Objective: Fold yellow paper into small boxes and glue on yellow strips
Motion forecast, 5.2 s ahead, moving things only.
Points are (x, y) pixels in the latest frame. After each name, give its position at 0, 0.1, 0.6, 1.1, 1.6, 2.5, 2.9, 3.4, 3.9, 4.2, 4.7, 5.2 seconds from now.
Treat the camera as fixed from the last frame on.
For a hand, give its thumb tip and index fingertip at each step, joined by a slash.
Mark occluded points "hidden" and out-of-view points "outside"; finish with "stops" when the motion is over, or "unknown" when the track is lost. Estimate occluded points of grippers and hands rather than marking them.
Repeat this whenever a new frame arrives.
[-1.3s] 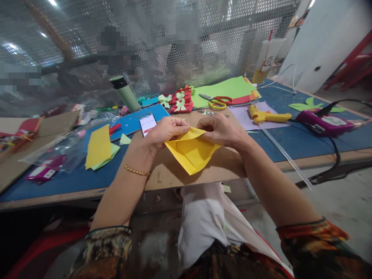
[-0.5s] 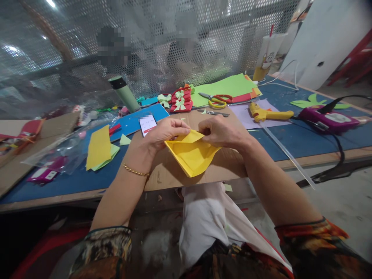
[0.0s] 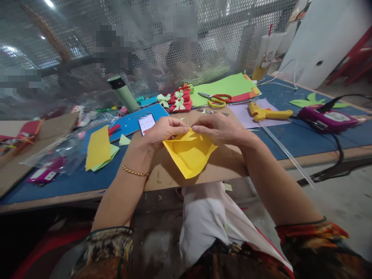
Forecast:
folded yellow paper box: (190, 153) (192, 153) (194, 152) (193, 154) (194, 155) (194, 156) (194, 159) (192, 156) (191, 160) (194, 160) (191, 157) (186, 161)
left hand: (194, 134)/(188, 133) (195, 134)/(188, 132) (196, 134)/(189, 131) (191, 134)/(189, 133) (190, 134)/(188, 134) (193, 137)/(187, 137) (194, 138)/(189, 137) (192, 137)/(188, 135) (190, 139)/(188, 139) (192, 140)/(188, 140) (194, 141)/(187, 139) (197, 142)/(183, 142)
right hand: (188, 127)/(200, 135) (187, 133)/(198, 138) (193, 127)/(208, 132) (198, 131)/(203, 135) (196, 132)/(197, 130) (191, 118)/(201, 134) (192, 133)/(204, 137) (188, 125)/(204, 137) (195, 135)/(204, 141) (195, 138)/(205, 142) (195, 135)/(204, 141) (190, 137)/(201, 143)

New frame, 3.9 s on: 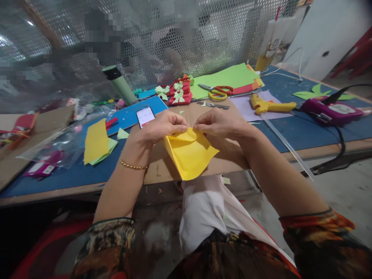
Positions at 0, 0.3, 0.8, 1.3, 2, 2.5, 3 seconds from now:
folded yellow paper box: (191, 153) (193, 154) (191, 151) (186, 155) (176, 147) (190, 148) (181, 147)
left hand: (189, 132)/(188, 132) (191, 133)/(187, 133) (194, 134)/(186, 133) (197, 135)/(183, 136) (180, 132)/(175, 131) (192, 130)/(188, 128) (189, 134)/(189, 127)
right hand: (195, 128)/(204, 135) (195, 131)/(205, 135) (195, 128)/(204, 134) (189, 131)/(201, 136) (194, 123)/(207, 130) (278, 102)/(272, 106) (289, 88)/(284, 95)

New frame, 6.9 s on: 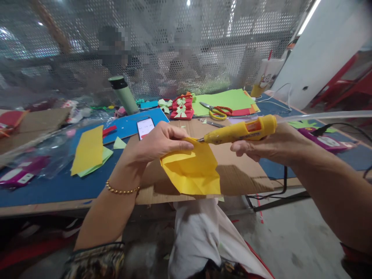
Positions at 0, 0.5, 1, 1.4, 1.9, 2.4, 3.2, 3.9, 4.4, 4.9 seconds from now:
folded yellow paper box: (192, 167) (191, 169) (191, 169) (191, 167) (191, 164) (188, 164) (185, 164) (185, 164) (190, 163) (193, 162)
yellow hot glue gun: (242, 131) (242, 132) (240, 132) (242, 131) (251, 118) (249, 127) (247, 138) (261, 139) (259, 143) (259, 143)
left hand: (196, 148)/(193, 151) (197, 149)/(192, 151) (195, 149)/(192, 152) (198, 149)/(192, 151) (199, 146)/(183, 146) (187, 154)/(180, 148) (182, 150)/(175, 145) (180, 150)/(175, 145) (180, 154)/(176, 149) (182, 154)/(176, 152)
right hand: (222, 149)/(230, 149) (218, 150)/(228, 151) (218, 150)/(230, 151) (219, 149)/(231, 150) (221, 128)/(231, 131) unknown

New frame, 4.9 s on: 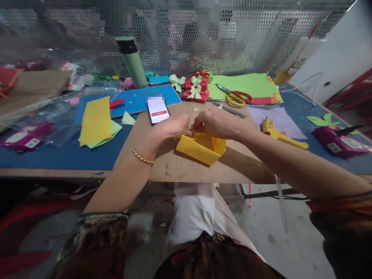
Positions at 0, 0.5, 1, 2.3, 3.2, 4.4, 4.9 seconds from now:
folded yellow paper box: (202, 147) (199, 146) hidden (200, 132) (197, 132) (200, 139) (198, 135)
left hand: (191, 137)/(186, 134) (183, 143)/(179, 142) unknown
right hand: (202, 128)/(198, 133) (199, 131)/(199, 133) (203, 110)/(208, 117) (206, 102)/(205, 111) (198, 116)/(212, 125) (204, 114)/(216, 123) (203, 114)/(214, 126)

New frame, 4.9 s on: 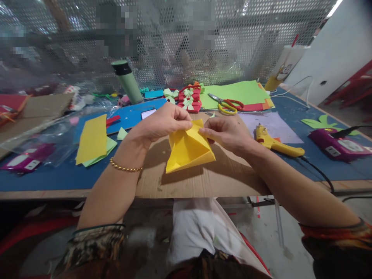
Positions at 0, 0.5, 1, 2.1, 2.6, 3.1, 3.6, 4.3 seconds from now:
left hand: (194, 130)/(191, 133) (192, 130)/(191, 132) (201, 100)/(194, 127) (196, 131)/(191, 137) (191, 129)/(190, 134) (194, 129)/(194, 135) stops
right hand: (192, 128)/(206, 138) (195, 125)/(205, 136) (200, 129)/(208, 132) (198, 131)/(206, 135) (196, 130)/(201, 130) (192, 132)/(205, 133) (194, 131)/(205, 135) (194, 131)/(205, 138)

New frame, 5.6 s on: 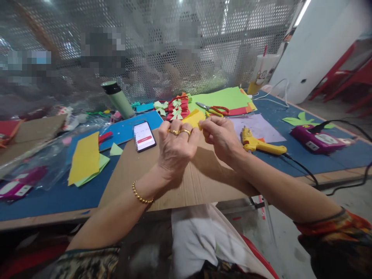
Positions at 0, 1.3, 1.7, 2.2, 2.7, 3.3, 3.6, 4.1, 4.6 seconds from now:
folded yellow paper box: (192, 121) (187, 137) (190, 136) (190, 138) (193, 137) (193, 140) stops
left hand: (192, 131)/(197, 135) (179, 119)/(182, 122) (181, 120)/(184, 123) (184, 121)/(185, 126) (192, 124)/(192, 131) (192, 125)/(193, 131) (193, 125)/(193, 131) stops
right hand: (197, 125)/(211, 132) (194, 117)/(203, 127) (195, 123)/(195, 124) (193, 125)/(193, 124) (194, 123)/(201, 131) (196, 129)/(201, 133) (190, 129)/(200, 133) (190, 131)/(202, 133) (197, 132)/(202, 132)

